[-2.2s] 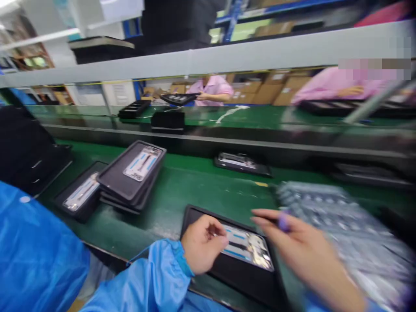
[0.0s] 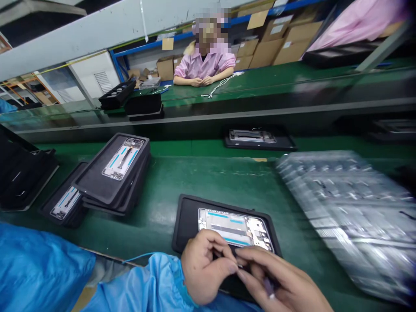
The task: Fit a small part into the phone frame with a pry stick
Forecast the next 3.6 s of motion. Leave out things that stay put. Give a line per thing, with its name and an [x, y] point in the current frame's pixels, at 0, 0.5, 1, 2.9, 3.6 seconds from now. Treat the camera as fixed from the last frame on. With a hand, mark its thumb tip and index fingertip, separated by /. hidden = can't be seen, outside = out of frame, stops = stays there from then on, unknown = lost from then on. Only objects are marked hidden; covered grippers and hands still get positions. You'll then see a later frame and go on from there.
purple pry stick: [268, 287] [250, 255] [239, 235] [326, 234] [270, 236]
black foam tray: [224, 232] [224, 232] [227, 252] stops
phone frame with blue strips: [234, 231] [234, 231] [231, 241] stops
small thin metal part: [237, 264] [236, 232] hidden hidden hidden
left hand: [240, 262]/[227, 247] [242, 236]/[233, 220] [224, 253]/[226, 229] [221, 250]/[224, 225] [221, 250]/[225, 226]

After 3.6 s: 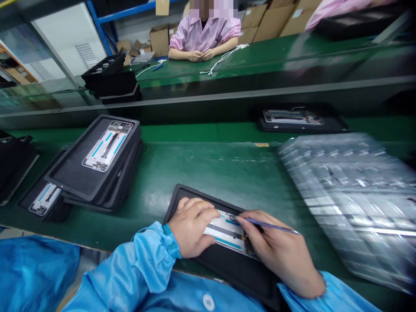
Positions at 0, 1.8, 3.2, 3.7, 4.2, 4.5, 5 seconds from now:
purple pry stick: [270, 226] [188, 123] outside [371, 204] [283, 215] [222, 213] [238, 295]
black foam tray: [224, 243] [183, 128] [230, 122] stops
phone frame with blue strips: [231, 232] [185, 121] [232, 115] stops
black foam tray: hidden [97, 147] [218, 220] [224, 218] [205, 249] stops
phone frame with blue strips: hidden [88, 135] [218, 198] [220, 201] [212, 228] [209, 230] [209, 230]
small thin metal part: hidden hidden hidden hidden [265, 202] [204, 220] [214, 247]
left hand: [216, 239]/[221, 216] [150, 216]/[148, 207] [175, 196]/[187, 195] [171, 200]/[186, 196] [166, 203]/[179, 201] [203, 228]/[199, 218] [220, 264]/[211, 231]
right hand: [241, 218]/[236, 218] [179, 124]/[181, 123] outside unknown

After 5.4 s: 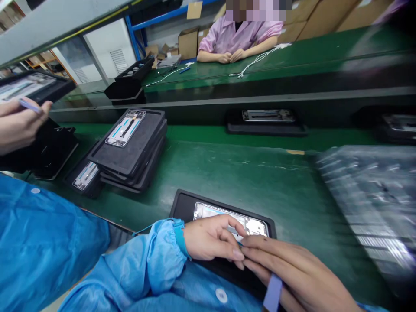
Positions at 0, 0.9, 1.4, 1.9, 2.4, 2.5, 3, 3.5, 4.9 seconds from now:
purple pry stick: [273, 292] [234, 228] [232, 227] [232, 227] [231, 226] [230, 225] [230, 224] [231, 223] [232, 229]
small thin metal part: [240, 244] [228, 208] [228, 209] hidden hidden hidden hidden hidden hidden
left hand: [248, 261]/[247, 238] [218, 220]/[223, 206] stops
right hand: [259, 264]/[239, 249] [244, 217]/[234, 215] [242, 218]/[233, 214] [239, 220]/[234, 216] [238, 217]/[233, 213] [237, 217]/[233, 215] [238, 217]/[233, 213] [238, 217]/[231, 213] [240, 223]/[233, 217]

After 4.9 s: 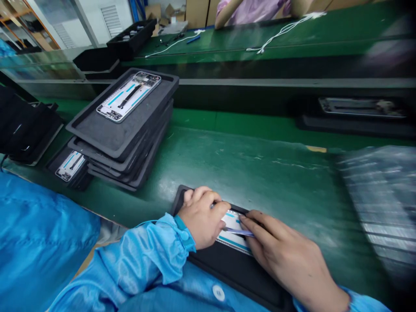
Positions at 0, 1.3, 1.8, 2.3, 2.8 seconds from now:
purple pry stick: [239, 231] [290, 229] [293, 235] stops
right hand: [249, 227]/[240, 218] [257, 219]/[251, 217] [259, 221]/[253, 221] stops

